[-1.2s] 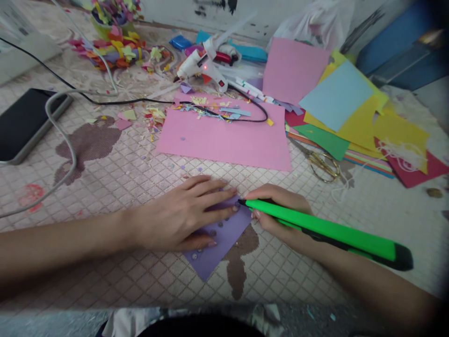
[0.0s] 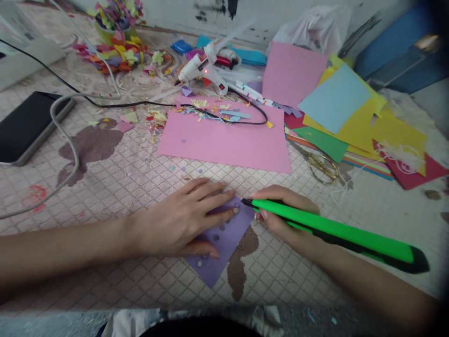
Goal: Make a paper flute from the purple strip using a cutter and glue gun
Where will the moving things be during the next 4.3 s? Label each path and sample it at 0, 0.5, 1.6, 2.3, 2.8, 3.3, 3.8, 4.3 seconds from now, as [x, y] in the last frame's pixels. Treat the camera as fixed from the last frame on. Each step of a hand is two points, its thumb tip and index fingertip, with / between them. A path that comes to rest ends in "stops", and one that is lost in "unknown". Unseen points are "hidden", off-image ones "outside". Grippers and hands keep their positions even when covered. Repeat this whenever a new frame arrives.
purple paper strip with holes: [219, 238] [218, 238] [219, 237] [222, 236] [229, 237] [233, 237] stops
green and black box cutter: [335, 231] [327, 231] [330, 222] [336, 219] [334, 222] [318, 225] stops
right hand: [261, 211]/[251, 201] [258, 211]/[249, 203] [260, 206]/[253, 197] [265, 203]/[258, 191] [264, 205]/[258, 194] [252, 207]/[243, 196] stops

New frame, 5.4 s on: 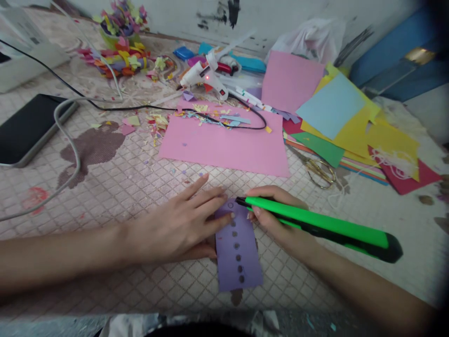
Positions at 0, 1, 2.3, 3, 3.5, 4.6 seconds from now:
purple paper strip with holes: [236, 243] [238, 244] [241, 247] [239, 231] [234, 231] [226, 236]
green and black box cutter: [319, 226] [309, 233] [331, 204] [344, 205] [306, 224] [294, 234]
left hand: [219, 253]/[234, 220] [222, 256]/[230, 214] [227, 260]/[248, 238] [219, 235]/[236, 195] [211, 234]/[227, 199] [205, 222]/[224, 199]
right hand: [254, 209]/[247, 197] [247, 213]/[237, 203] [269, 190]/[265, 181] [272, 194]/[266, 183] [237, 212]/[227, 209] [230, 219]/[217, 212]

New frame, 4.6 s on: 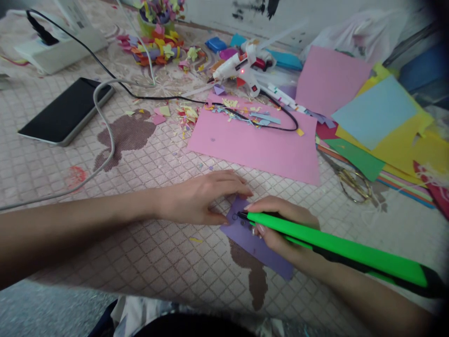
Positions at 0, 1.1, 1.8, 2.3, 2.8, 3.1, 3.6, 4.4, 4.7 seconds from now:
green and black box cutter: [342, 249] [338, 250] [340, 266] [349, 258] [341, 262] [339, 262] [342, 255] [350, 260] [340, 265]
left hand: [231, 221]/[255, 200] [231, 215]/[251, 204] [233, 225]/[254, 208] [233, 228]/[254, 208] [232, 227]/[253, 209] [233, 227]/[254, 209] [233, 228]/[254, 210] [233, 230]/[249, 206] [231, 231]/[246, 208]
right hand: [260, 222]/[248, 213] [257, 224]/[246, 212] [257, 225]/[245, 216] [263, 226]/[253, 213] [259, 225]/[248, 214] [258, 225]/[248, 215] [260, 226]/[249, 214] [265, 230]/[254, 219] [256, 233]/[244, 221]

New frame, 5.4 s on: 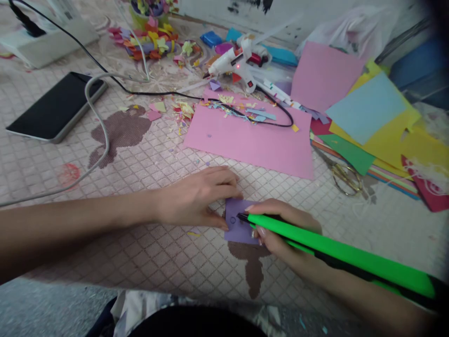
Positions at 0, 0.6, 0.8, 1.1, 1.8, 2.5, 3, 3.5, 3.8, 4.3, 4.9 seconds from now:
purple paper strip with holes: [251, 226] [254, 222] [254, 222] [255, 222] [254, 223] [255, 222] [255, 225] [257, 225] [261, 223] [265, 220] [267, 218]
green and black box cutter: [344, 257] [342, 262] [341, 263] [341, 265] [344, 259] [337, 266] [335, 243] [354, 246] [355, 248] [364, 280] [367, 278]
left hand: [232, 229]/[243, 203] [232, 228]/[239, 206] [231, 228]/[238, 206] [232, 229]/[238, 206] [231, 229]/[238, 206] [232, 229]/[238, 206] [233, 229]/[238, 205] [233, 240]/[243, 203] [241, 237]/[236, 212] [240, 244]/[246, 209] [244, 242]/[247, 210]
right hand: [261, 226]/[250, 215] [258, 231]/[248, 219] [257, 230]/[246, 220] [257, 232]/[246, 219] [260, 229]/[249, 219] [255, 231]/[243, 224] [261, 224]/[251, 214] [270, 223]/[261, 215] [269, 224]/[259, 215] [274, 240]/[263, 234] [274, 236]/[262, 230]

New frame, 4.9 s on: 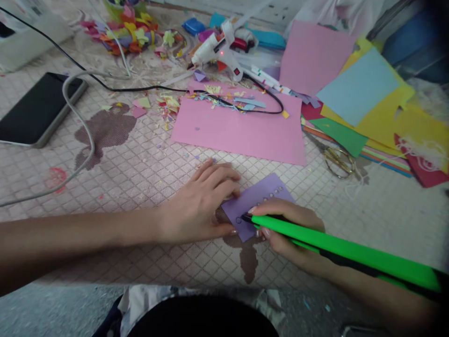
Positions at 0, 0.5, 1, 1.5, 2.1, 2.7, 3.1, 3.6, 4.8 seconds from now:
green and black box cutter: [351, 255] [348, 258] [345, 256] [346, 254] [344, 261] [348, 258] [342, 267] [354, 214] [390, 204]
left hand: [237, 232]/[239, 200] [232, 224]/[239, 201] stops
right hand: [265, 223]/[252, 218] [263, 222]/[251, 220] [262, 223]/[249, 220] [263, 221]/[250, 219] [261, 225]/[247, 222] [263, 223]/[250, 220] [261, 227]/[247, 221] [287, 203]/[278, 192] [313, 186]/[305, 173]

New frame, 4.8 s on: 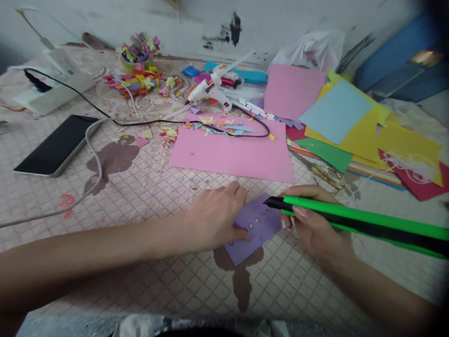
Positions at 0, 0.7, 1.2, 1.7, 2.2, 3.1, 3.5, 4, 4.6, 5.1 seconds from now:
purple paper strip with holes: [253, 226] [226, 195] [224, 198] stops
green and black box cutter: [361, 223] [317, 226] [305, 229] [306, 227] [307, 230] [301, 230] [301, 231] stops
left hand: [249, 235]/[240, 210] [219, 207]/[215, 158] [213, 209]/[224, 190] [219, 233]/[233, 196] [216, 225]/[235, 201] stops
right hand: [295, 205]/[288, 193] [254, 221]/[243, 215] [246, 223]/[235, 216] [247, 224]/[236, 218] [248, 224]/[236, 218] [246, 226]/[234, 220] stops

